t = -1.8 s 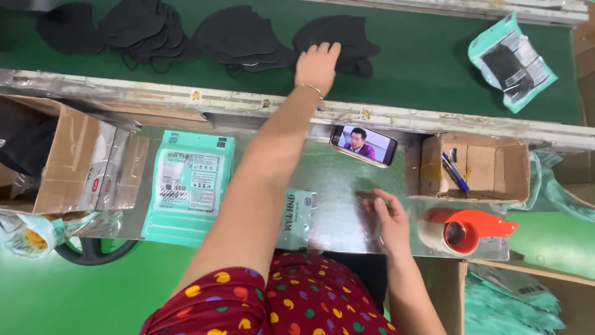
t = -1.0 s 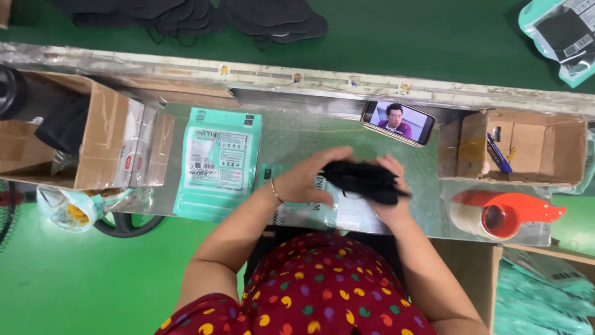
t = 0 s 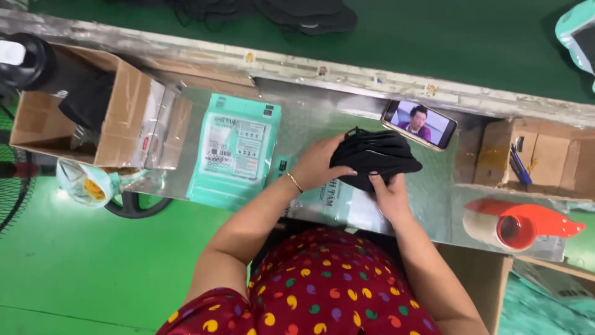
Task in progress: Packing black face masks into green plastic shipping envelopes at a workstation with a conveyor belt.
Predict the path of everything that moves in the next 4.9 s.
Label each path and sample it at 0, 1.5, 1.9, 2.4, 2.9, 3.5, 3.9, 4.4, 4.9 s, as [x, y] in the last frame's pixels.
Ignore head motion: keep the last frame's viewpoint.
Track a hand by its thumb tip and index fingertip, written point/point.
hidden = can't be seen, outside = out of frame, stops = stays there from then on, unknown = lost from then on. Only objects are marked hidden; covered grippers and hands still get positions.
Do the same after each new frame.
stack of black face masks: [375, 156] [345, 179] [359, 169] [345, 173] [358, 175] [362, 162] [344, 191] [342, 194] [425, 132]
green plastic envelope: [237, 141] [237, 141] [237, 141] [236, 141] [269, 139] [317, 185] [337, 189] [343, 190] [429, 139]
left hand: [351, 173]/[347, 131] [326, 173]/[337, 140] [251, 119]/[251, 113] [243, 115]/[235, 107] [298, 147]/[301, 145] [329, 151]/[324, 139] [358, 167]/[360, 162] [359, 170]/[357, 165] [371, 96]/[379, 83]
right hand: [371, 172]/[377, 157] [349, 184]/[364, 166] [352, 175]/[350, 157] [349, 177]/[345, 160] [352, 181]/[358, 161] [362, 178]/[358, 164] [342, 193]/[338, 185] [363, 172]/[363, 166] [443, 158]/[436, 157]

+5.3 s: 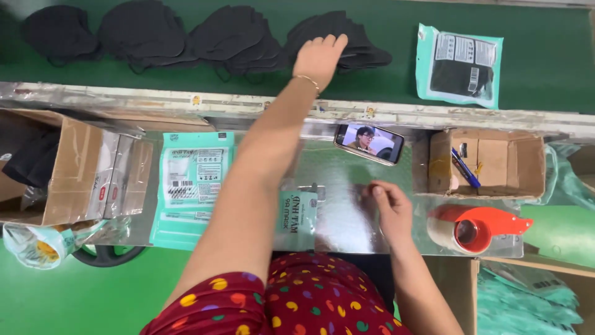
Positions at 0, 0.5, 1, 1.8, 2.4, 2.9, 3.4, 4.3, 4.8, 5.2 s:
stack of black face masks: [337, 42] [337, 179] [343, 209] [330, 210] [330, 203] [343, 184] [314, 207] [291, 223] [302, 229] [308, 202]
green plastic envelope: [197, 175] [197, 175] [197, 175] [205, 181] [207, 176] [271, 174] [286, 211] [298, 217] [301, 224] [314, 203]
left hand: [334, 63]/[340, 38] [325, 203]/[314, 150] [258, 170]/[264, 158] [213, 152]/[199, 140] [222, 153]/[214, 148] [300, 210]/[308, 200] [316, 185]/[314, 185] [311, 197]/[307, 187] [316, 201]/[314, 194] [315, 172]/[312, 166]
right hand: [379, 189]/[377, 182] [329, 208]/[362, 161] [342, 200]/[335, 187] [334, 207]/[336, 193] [336, 207]/[338, 194] [322, 203]/[322, 195] [315, 220]/[310, 216] [325, 214]/[328, 188] [323, 202]/[324, 197] [352, 196]/[355, 194]

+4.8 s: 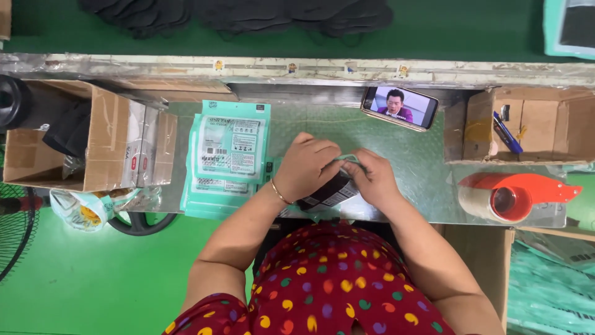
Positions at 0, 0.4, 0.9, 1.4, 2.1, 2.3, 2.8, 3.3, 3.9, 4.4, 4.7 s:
stack of black face masks: [327, 190] [334, 162] outside stops
stack of black face masks: [342, 15] [342, 15] outside [367, 152] [349, 161] [351, 170] [378, 136] [350, 155] [319, 181] [327, 175] [481, 52]
stack of black face masks: [246, 14] [246, 14] [246, 14] [246, 14] [246, 14] [246, 14] [246, 14] [246, 14] [246, 14] [246, 14] [261, 6]
green plastic envelope: [327, 184] [341, 163] [529, 1] stops
green plastic envelope: [231, 145] [231, 145] [231, 145] [231, 145] [234, 142] [230, 140] [293, 144] [313, 172] [326, 175] [333, 172] [471, 50]
left hand: [340, 166]/[337, 158] [339, 134]/[336, 128] [377, 20]/outside [346, 181]/[354, 132] [245, 116]/[238, 108] [242, 115]/[231, 111] [310, 169]/[317, 163] [313, 140]/[309, 140] [340, 160]/[336, 154] [339, 149]/[335, 143] [302, 45]/[295, 5]
right hand: [345, 167]/[346, 162] [376, 162]/[379, 160] [402, 155]/[396, 146] [360, 179]/[382, 138] [354, 174]/[356, 154] [353, 172]/[356, 148] [352, 156]/[354, 148] [347, 173]/[343, 164] [349, 173]/[353, 161] [358, 169]/[363, 167] [440, 132]/[429, 123]

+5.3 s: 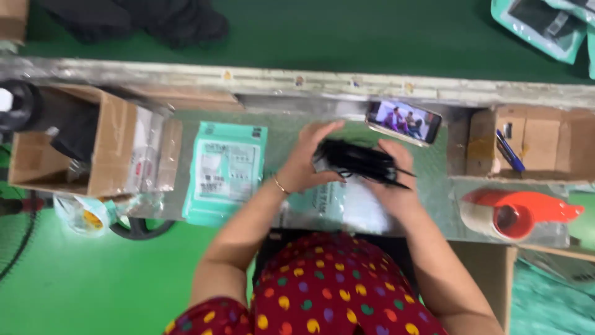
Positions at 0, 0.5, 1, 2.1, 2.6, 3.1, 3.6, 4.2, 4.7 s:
stack of black face masks: [361, 163] [348, 185] [361, 168] [342, 170] [320, 191] [324, 201] [393, 118] [505, 20] [505, 20]
stack of black face masks: [181, 20] [181, 20] [181, 20] [181, 20] [181, 20] [181, 20] [181, 20] [385, 152] [359, 169]
green plastic envelope: [228, 167] [228, 167] [222, 164] [308, 186] [325, 189] [329, 198] [398, 121] [509, 23] [509, 23]
left hand: [343, 182]/[346, 132] [326, 175]/[336, 149] [238, 139]/[226, 133] [313, 153]/[313, 155] [328, 166]/[324, 159] [334, 183]/[332, 178] [303, 86]/[290, 58] [352, 158]/[374, 154] [342, 210]/[346, 142]
right hand: [362, 173]/[379, 142] [348, 181]/[349, 160] [350, 174]/[349, 156] [337, 187]/[334, 174] [342, 193]/[338, 179] [341, 183]/[341, 175] [412, 156]/[405, 148] [380, 166]/[386, 143] [351, 192]/[365, 154]

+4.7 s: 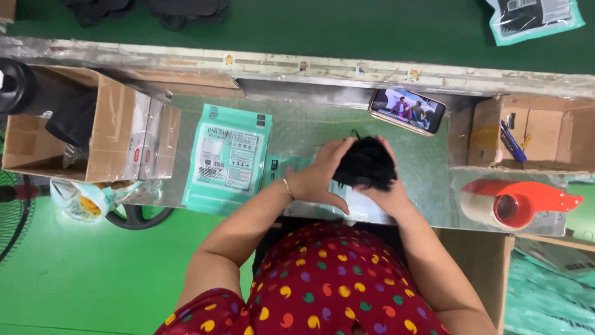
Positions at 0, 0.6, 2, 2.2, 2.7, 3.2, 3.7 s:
stack of black face masks: [365, 164] [350, 178] [364, 160] [355, 173] [354, 174] [331, 197] [336, 198]
green plastic envelope: [230, 153] [230, 153] [305, 158] [305, 170] [310, 181] [323, 190] [329, 196]
green plastic envelope: hidden hidden [276, 134] [289, 130] [295, 128] stops
left hand: [346, 206]/[352, 137] [290, 155]/[299, 141] [336, 171]/[326, 120] [311, 159]/[325, 136] [329, 157]/[327, 152] [341, 172]/[344, 167] [343, 188]/[337, 182]
right hand: [355, 188]/[371, 151] [354, 172]/[352, 152] [342, 179]/[343, 166] [347, 183]/[344, 168] [341, 186]/[339, 176] [334, 198]/[330, 187] [344, 187]/[339, 182]

